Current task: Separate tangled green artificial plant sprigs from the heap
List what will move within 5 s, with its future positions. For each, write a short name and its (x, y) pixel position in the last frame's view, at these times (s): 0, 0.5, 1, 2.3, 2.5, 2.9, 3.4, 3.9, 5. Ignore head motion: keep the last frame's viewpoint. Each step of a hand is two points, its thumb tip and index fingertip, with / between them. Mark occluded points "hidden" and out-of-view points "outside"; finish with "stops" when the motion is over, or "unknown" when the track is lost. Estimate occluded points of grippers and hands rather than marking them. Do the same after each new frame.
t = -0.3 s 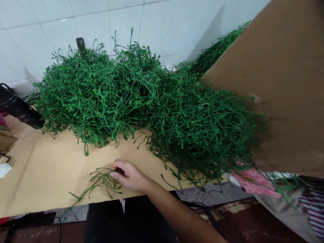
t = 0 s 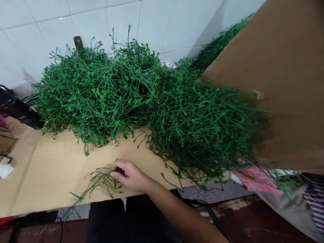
tangled bunch of green sprigs: (103, 180) (103, 182) (104, 178) (124, 164) (125, 164) (109, 174) (129, 170) (125, 164) (127, 153)
right hand: (111, 175)/(115, 175) (112, 176)/(115, 177) (111, 172)/(116, 173) (129, 156)/(134, 164) (130, 157)/(133, 163) (140, 145)/(144, 159) (206, 112)/(234, 84) (130, 161)/(127, 156) (132, 141)/(136, 152)

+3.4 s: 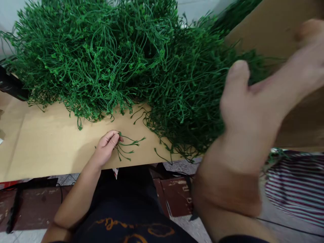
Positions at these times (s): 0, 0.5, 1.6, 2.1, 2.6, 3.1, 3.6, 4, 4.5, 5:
tangled bunch of green sprigs: (122, 142) (118, 137) (121, 126) (117, 135) (126, 126) (117, 127) (118, 129) (115, 129) (119, 131) (118, 131)
single green plastic sprig: hidden hidden hidden (134, 126) (239, 46) hidden hidden hidden hidden hidden
left hand: (121, 134)/(122, 140) (121, 135)/(121, 137) (128, 126)/(122, 130) (124, 123)/(120, 132) (130, 127)/(123, 120) (120, 128)/(119, 123) (111, 131)/(110, 131) (113, 130)/(112, 128) (118, 133)/(118, 139) (117, 133)/(116, 140)
right hand: (225, 72)/(280, 24) (123, 134)/(120, 129) (127, 112)/(131, 125) (142, 110)/(143, 127) (222, 57)/(227, 51) (121, 129)/(119, 129) (126, 125)/(126, 128) (134, 141)/(132, 140) (121, 137)/(121, 135) (121, 137)/(122, 135)

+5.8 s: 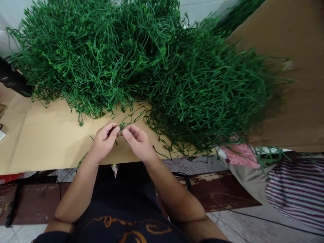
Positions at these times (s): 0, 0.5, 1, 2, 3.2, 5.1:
tangled bunch of green sprigs: (122, 128) (104, 120) (120, 127) (107, 123) (118, 127) (116, 125)
left hand: (120, 128)/(121, 131) (107, 116)/(105, 124) (120, 124)/(121, 128) (106, 117)/(105, 124) (117, 124)/(115, 130) (116, 122)/(115, 130)
right hand: (123, 130)/(124, 136) (98, 175)/(104, 180) unknown

